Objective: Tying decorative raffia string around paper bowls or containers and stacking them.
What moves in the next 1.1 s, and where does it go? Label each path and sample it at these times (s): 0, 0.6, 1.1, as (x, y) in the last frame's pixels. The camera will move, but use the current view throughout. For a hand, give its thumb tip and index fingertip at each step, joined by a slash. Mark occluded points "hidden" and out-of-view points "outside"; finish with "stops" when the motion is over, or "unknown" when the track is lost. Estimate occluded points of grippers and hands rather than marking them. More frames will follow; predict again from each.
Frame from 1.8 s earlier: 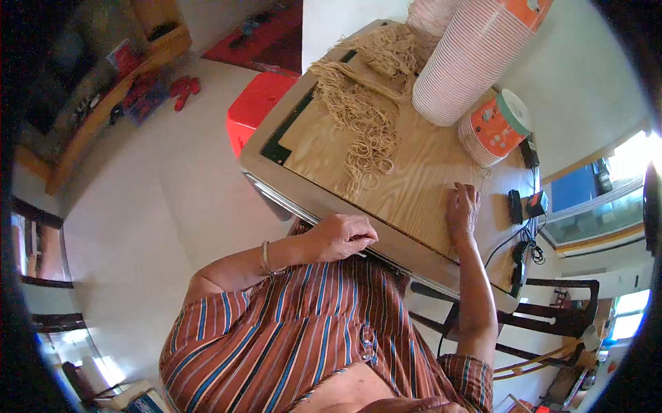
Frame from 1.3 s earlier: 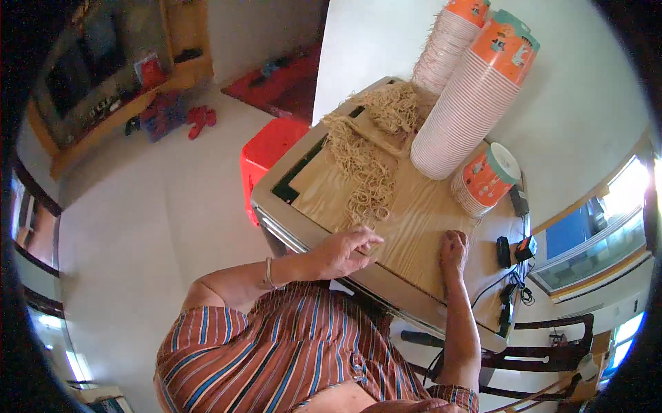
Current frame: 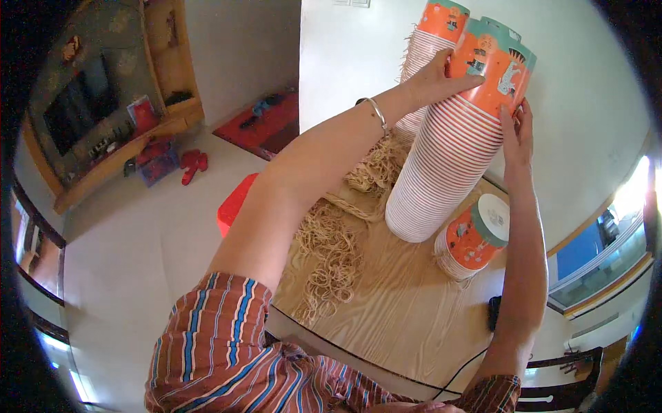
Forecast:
orange and teal paper bowl: (492, 68) (530, 3) (601, 41)
orange and teal paper bowl: hidden (497, 60) (558, 62)
left hand: (482, 83)/(455, 57) outside unknown
right hand: (503, 106)/(520, 98) (546, 40)/(552, 39) (606, 109)/(604, 98)

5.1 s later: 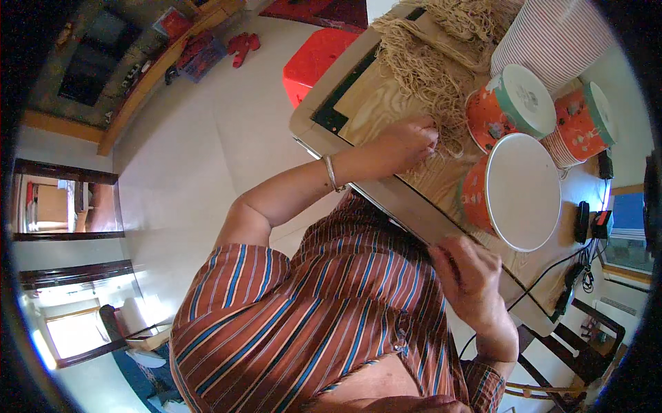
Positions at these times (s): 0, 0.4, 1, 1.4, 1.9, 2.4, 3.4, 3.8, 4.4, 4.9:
piece of tan raffia string: (449, 154) (448, 154) (450, 155) (432, 147) (463, 125) (473, 148) (573, 128) (534, 178) (524, 227) (512, 211)
left hand: (424, 152)/(423, 147) (426, 152)/(425, 147) (426, 172)/(431, 162) (424, 152)/(422, 144) (457, 121)/(452, 120) (466, 142)/(474, 144) (505, 48)/(508, 52) (544, 136)/(547, 129) (540, 180)/(552, 169) (527, 183)/(530, 171)
right hand: (437, 252)/(445, 251) (411, 246)/(420, 246) (408, 236)/(415, 235) (438, 190)/(448, 158) (440, 134)/(456, 105) (494, 156)/(490, 154) (608, 215)/(605, 210) (561, 192)/(552, 194) (555, 185)/(560, 151) (536, 188)/(542, 186)

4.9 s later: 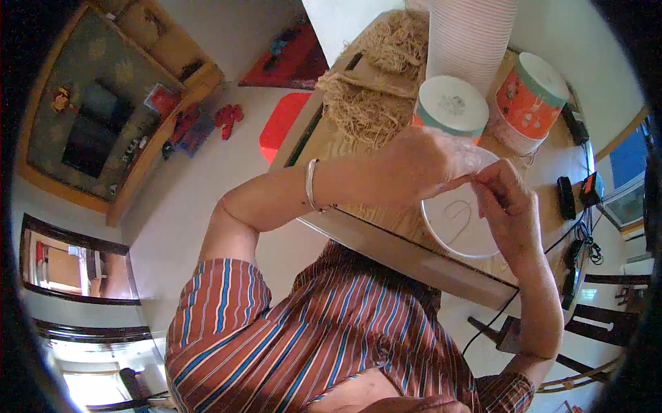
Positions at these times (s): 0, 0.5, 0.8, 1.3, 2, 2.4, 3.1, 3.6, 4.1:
orange and teal paper bowl: (461, 212) (461, 212) (461, 212) (461, 212) (448, 212) (436, 215) (441, 207) stops
piece of tan raffia string: (458, 214) (457, 211) (461, 210) (455, 211) (441, 214) (420, 218) (422, 220) (421, 229) (424, 227)
left hand: (463, 183)/(462, 171) (457, 194)/(457, 182) (452, 197)/(459, 189) (445, 201)/(455, 193) (405, 199)/(408, 166) (433, 159)/(446, 148) (424, 187)/(416, 183) (428, 208)/(414, 207) (426, 208)/(420, 210)
right hand: (479, 185)/(485, 180) (474, 201)/(479, 194) (477, 206)/(482, 201) (471, 214)/(477, 205) (464, 224)/(464, 220) (443, 235)/(446, 233) (434, 218)/(438, 220) (431, 211)/(433, 212) (439, 221)/(443, 217)

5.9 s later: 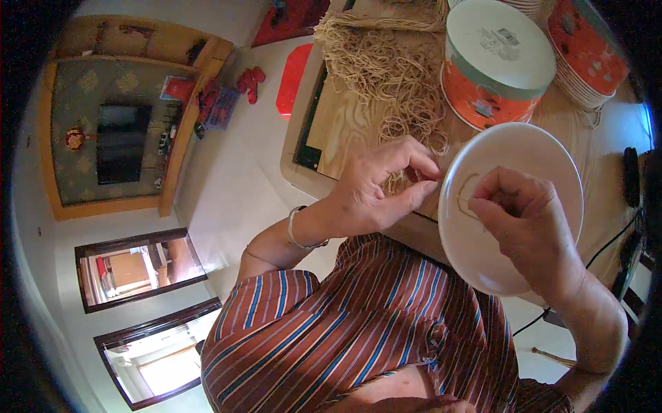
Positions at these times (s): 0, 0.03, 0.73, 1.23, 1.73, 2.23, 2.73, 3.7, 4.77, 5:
orange and teal paper bowl: (510, 209) (511, 209) (515, 215) (515, 215) (516, 217) (516, 214) (510, 213) (510, 189) stops
piece of tan raffia string: (462, 192) (463, 193) (464, 198) (458, 202) (453, 202) (452, 202) (455, 192) (475, 144) (488, 208) (488, 201)
left hand: (429, 190)/(434, 177) (428, 192)/(434, 178) (435, 204)/(439, 185) (437, 206)/(439, 189) (436, 206)/(439, 195) (432, 201)/(438, 193) (424, 181)/(434, 173) (497, 145)/(494, 134) (473, 189)/(480, 178) (469, 183)/(474, 171)
right hand: (478, 209)/(480, 212) (477, 209)/(479, 212) (474, 208)/(476, 211) (467, 205)/(465, 207) (463, 205)/(462, 206) (466, 206)/(464, 202) (467, 196)/(467, 193) (479, 178)/(472, 148) (481, 138)/(482, 157) (480, 142)/(483, 159)

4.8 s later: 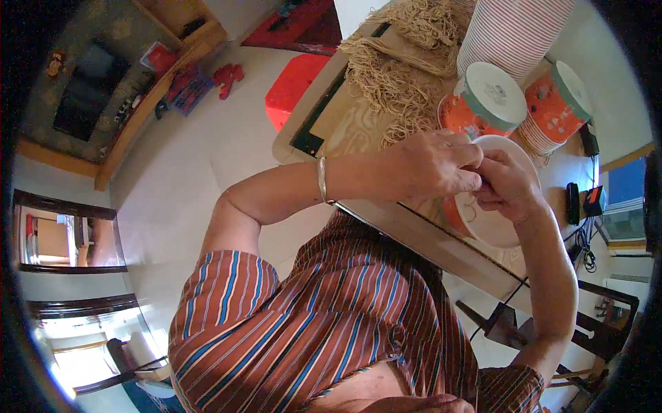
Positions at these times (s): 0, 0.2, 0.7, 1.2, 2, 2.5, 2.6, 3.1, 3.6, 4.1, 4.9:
piece of tan raffia string: (471, 210) (471, 204) (469, 194) (470, 201) (473, 199) (473, 184) (474, 185) (473, 179) (473, 162) (473, 163) (474, 168)
left hand: (463, 191)/(470, 184) (461, 186)/(467, 177) (453, 162)/(456, 155) (467, 163)/(466, 155) (470, 158)/(468, 161) (469, 161)/(469, 152) (469, 163)/(469, 151) (466, 159)/(468, 153) (469, 157)/(467, 156) (471, 159)/(471, 160) (472, 159)/(473, 162)
right hand: (470, 157)/(467, 172) (468, 161)/(467, 175) (468, 166)/(467, 169) (473, 165)/(477, 158) (482, 167)/(482, 160) (477, 160)/(477, 161) (477, 161)/(477, 162) (479, 164)/(477, 163) (470, 177)/(472, 160) (480, 174)/(476, 164) (481, 165)/(480, 161)

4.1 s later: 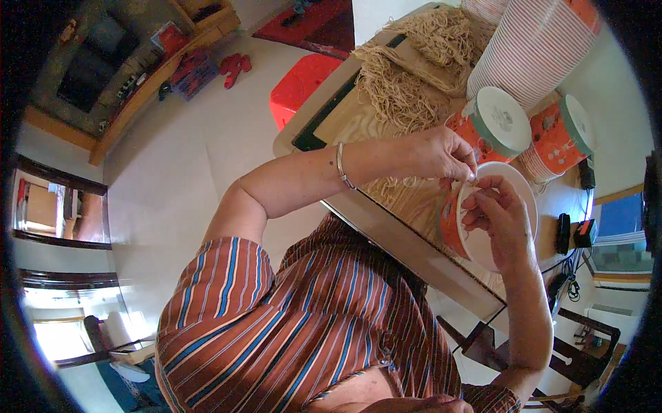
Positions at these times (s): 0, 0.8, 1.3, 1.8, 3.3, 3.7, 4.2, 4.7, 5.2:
right hand: (479, 196)/(476, 186) (481, 188)/(480, 184) (484, 183)/(480, 189) (487, 182)/(482, 189) (488, 187)/(485, 192) (488, 195)/(485, 197) (482, 191)/(486, 184) (490, 189)/(489, 189) (491, 191)/(494, 194)

